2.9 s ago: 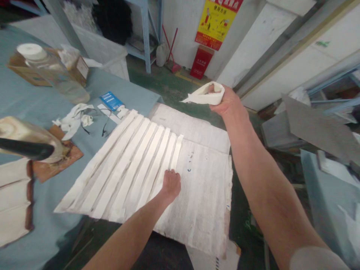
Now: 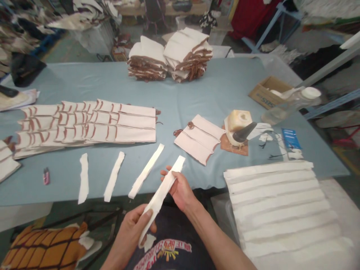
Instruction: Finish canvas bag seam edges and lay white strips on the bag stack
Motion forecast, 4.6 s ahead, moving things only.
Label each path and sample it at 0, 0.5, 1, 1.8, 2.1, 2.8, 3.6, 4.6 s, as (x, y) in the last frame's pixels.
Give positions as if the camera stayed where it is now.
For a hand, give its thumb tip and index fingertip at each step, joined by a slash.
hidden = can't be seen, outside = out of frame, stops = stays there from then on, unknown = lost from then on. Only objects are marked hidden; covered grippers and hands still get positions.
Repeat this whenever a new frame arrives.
long white fabric strip: (159, 198) (160, 175) (161, 174) (164, 167) (165, 164) stops
left hand: (154, 208)/(154, 218) (153, 187)/(153, 197) (155, 186)/(156, 192) (153, 188)/(153, 190) (152, 187)/(152, 189) (150, 187)/(150, 191) (148, 171)/(143, 166) (133, 187)/(135, 175)
right hand: (171, 172)/(168, 168) (167, 153)/(165, 154) (167, 147)/(167, 148) (169, 132)/(170, 133) (172, 127)/(173, 128) unknown

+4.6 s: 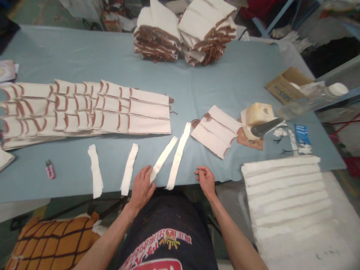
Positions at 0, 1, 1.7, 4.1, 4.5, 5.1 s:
left hand: (152, 181)/(154, 169) (168, 156)/(170, 150) (174, 179)/(175, 168) (222, 148)/(224, 139) (234, 147)/(235, 139) (257, 175)/(255, 160)
right hand: (198, 168)/(198, 168) (198, 167)/(199, 167) (200, 186)/(199, 185) unknown

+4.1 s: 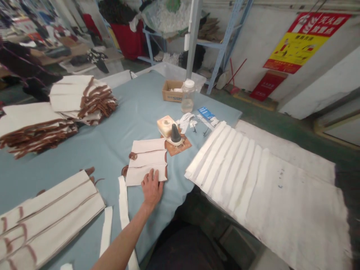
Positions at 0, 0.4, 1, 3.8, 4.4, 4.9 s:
shorter white fabric strip: (261, 173) (261, 173) (261, 173) (261, 173) (257, 164) (259, 163)
left hand: (161, 180)/(157, 171) (167, 172)/(163, 164) (193, 184)/(184, 172) (242, 182)/(241, 180) (271, 157)/(273, 157) (271, 147)/(271, 144)

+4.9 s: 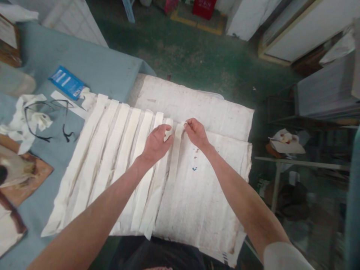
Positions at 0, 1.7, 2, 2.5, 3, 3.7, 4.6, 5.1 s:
shorter white fabric strip: (176, 149) (175, 153) (175, 150) (180, 147) (181, 150) (184, 157) (184, 163) (189, 190)
left hand: (169, 137)/(171, 131) (175, 142)/(172, 144) (175, 143)/(173, 145) (177, 146)/(177, 146) (176, 135)/(180, 145) (175, 153)/(175, 164) (173, 176)/(171, 173) (181, 171)/(179, 167)

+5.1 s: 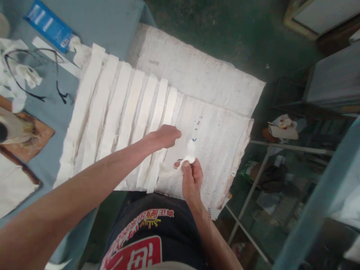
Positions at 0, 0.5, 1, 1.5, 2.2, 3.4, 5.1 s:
shorter white fabric strip: (188, 159) (201, 169) (192, 164) (135, 209) outside outside (39, 255)
left hand: (182, 142)/(180, 139) (178, 139)/(187, 140) (180, 171)/(183, 176) (135, 219)/(138, 210) outside outside (57, 267)/(63, 258)
right hand: (188, 160)/(183, 163) (206, 162)/(202, 164) (200, 157)/(197, 159) (120, 215)/(131, 205) outside outside (25, 243)/(36, 232)

